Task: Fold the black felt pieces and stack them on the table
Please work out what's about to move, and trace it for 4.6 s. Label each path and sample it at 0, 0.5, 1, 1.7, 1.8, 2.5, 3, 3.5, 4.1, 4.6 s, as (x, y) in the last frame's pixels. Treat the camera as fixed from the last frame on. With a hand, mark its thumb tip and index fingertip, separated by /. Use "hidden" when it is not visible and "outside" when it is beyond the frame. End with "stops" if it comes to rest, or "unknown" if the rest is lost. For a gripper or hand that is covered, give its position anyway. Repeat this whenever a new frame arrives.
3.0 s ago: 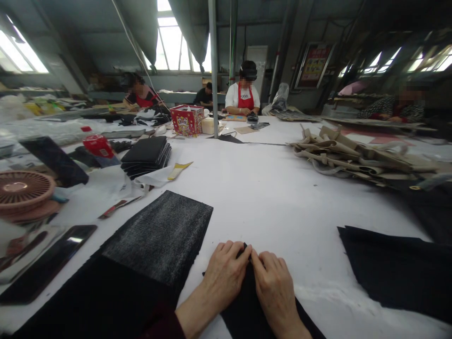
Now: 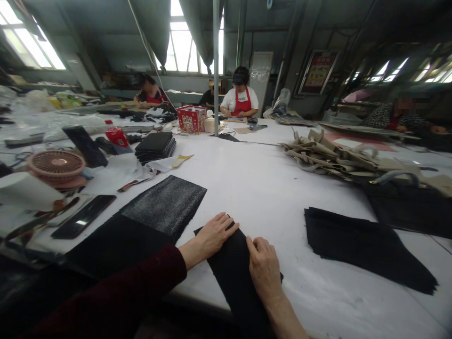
left hand: (228, 234)/(240, 225) (229, 238)/(244, 230) (233, 241)/(248, 236) (237, 246)/(254, 242) (239, 248)/(255, 244) (244, 255)/(262, 252) (249, 260)/(268, 257) (254, 265)/(268, 259) (254, 270)/(273, 264) (253, 270)/(275, 267)
right hand: (253, 248)/(246, 238) (259, 255)/(251, 244) (262, 259)/(255, 249) (269, 266)/(260, 254) (272, 269)/(262, 255) (278, 276)/(267, 262) (279, 279)/(268, 266) (282, 284)/(271, 271) (282, 285)/(272, 274) (284, 287)/(274, 278)

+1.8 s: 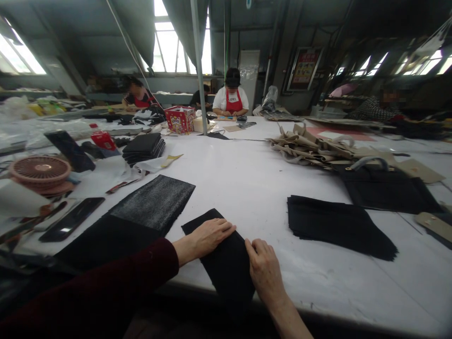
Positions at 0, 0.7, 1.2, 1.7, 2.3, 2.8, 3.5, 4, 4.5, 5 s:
left hand: (223, 236)/(238, 231) (228, 241)/(245, 237) (232, 246)/(250, 241) (237, 249)/(250, 243) (238, 253)/(254, 247) (237, 254)/(256, 249) (235, 253)/(258, 251) (234, 252)/(260, 253) (233, 252)/(261, 255) (223, 246)/(248, 243)
right hand: (253, 251)/(245, 240) (258, 257)/(249, 246) (259, 259)/(250, 250) (261, 263)/(252, 253) (261, 264)/(253, 255) (263, 265)/(255, 258) (266, 266)/(258, 256) (267, 273)/(260, 256) (269, 273)/(262, 256) (269, 274)/(261, 260)

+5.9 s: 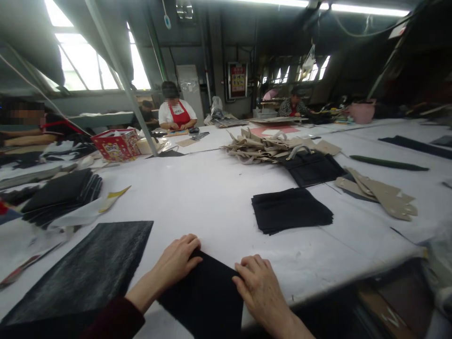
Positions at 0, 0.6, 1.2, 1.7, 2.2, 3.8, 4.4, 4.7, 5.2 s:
black felt piece: (203, 294) (264, 272) (285, 215) (295, 211) stops
black felt piece: outside outside outside outside outside outside (206, 288) (198, 289) (190, 286)
left hand: (200, 256)/(201, 252) (250, 249)/(247, 254) (269, 197)/(269, 196) (223, 229)/(220, 224) outside (87, 307)/(96, 309) (188, 266)/(193, 255) (183, 262)/(185, 259) (181, 256)/(187, 253)
right hand: (238, 276)/(233, 271) (290, 253)/(280, 249) (294, 193)/(288, 190) unknown

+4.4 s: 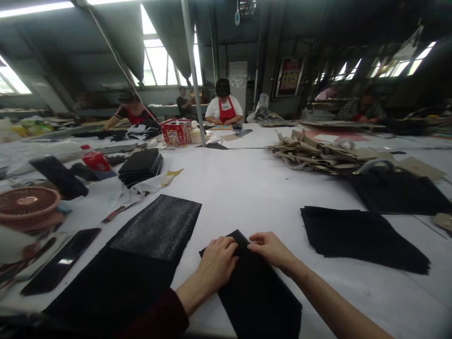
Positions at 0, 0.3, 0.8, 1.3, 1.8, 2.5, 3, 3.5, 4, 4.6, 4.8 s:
black felt piece: (254, 287) (245, 282) (237, 276) (232, 267) (228, 261) stops
left hand: (235, 257)/(240, 249) (230, 252)/(231, 250) (228, 245)/(233, 244) (226, 243)/(235, 232) (227, 243)/(234, 231) (227, 243)/(234, 231) (226, 242)/(232, 238) (226, 241)/(231, 240) (226, 243)/(234, 232) stops
right hand: (249, 246)/(247, 241) (243, 240)/(241, 240) (242, 239)/(236, 235) (240, 242)/(233, 236) (238, 242)/(232, 235) (237, 243)/(231, 237) (238, 239)/(235, 232) (238, 242)/(231, 234) stops

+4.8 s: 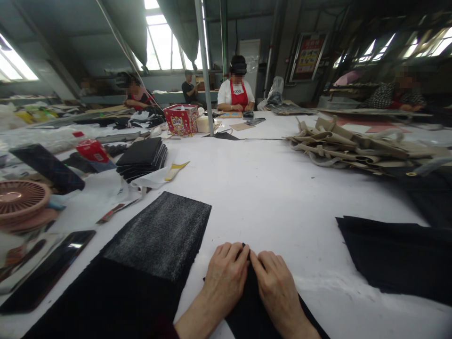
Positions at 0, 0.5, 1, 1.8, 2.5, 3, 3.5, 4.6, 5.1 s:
black felt piece: (254, 307) (254, 308) (259, 312) (265, 322) (267, 324) (265, 321) (268, 323) (269, 325) (273, 329)
left hand: (244, 261)/(252, 249) (242, 260)/(253, 242) (242, 256)/(252, 245) (242, 258)/(256, 247) (245, 264)/(258, 251) (249, 263)/(259, 250) (251, 270)/(265, 257) (261, 284)/(280, 271) (264, 289)/(291, 281)
right hand: (259, 265)/(250, 255) (259, 265)/(250, 255) (259, 258)/(251, 252) (266, 266)/(257, 258) (276, 278)/(265, 267) (277, 277)/(267, 268) (282, 282)/(272, 272) (305, 305)/(292, 294) (316, 315)/(301, 299)

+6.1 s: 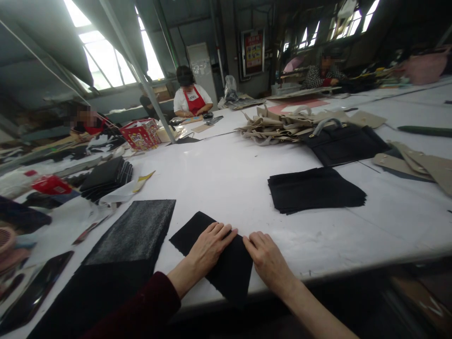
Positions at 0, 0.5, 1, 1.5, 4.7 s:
black felt piece: (217, 255) (215, 255) (216, 254) (216, 253) (260, 241)
left hand: (224, 243)/(239, 232) (223, 245)/(243, 234) (222, 246)/(244, 235) (222, 245)/(246, 237) (241, 229)/(240, 232)
right hand: (251, 246)/(242, 240) (254, 248)/(245, 238) (254, 250)/(247, 242) (258, 255)/(252, 248) (278, 233)/(272, 226)

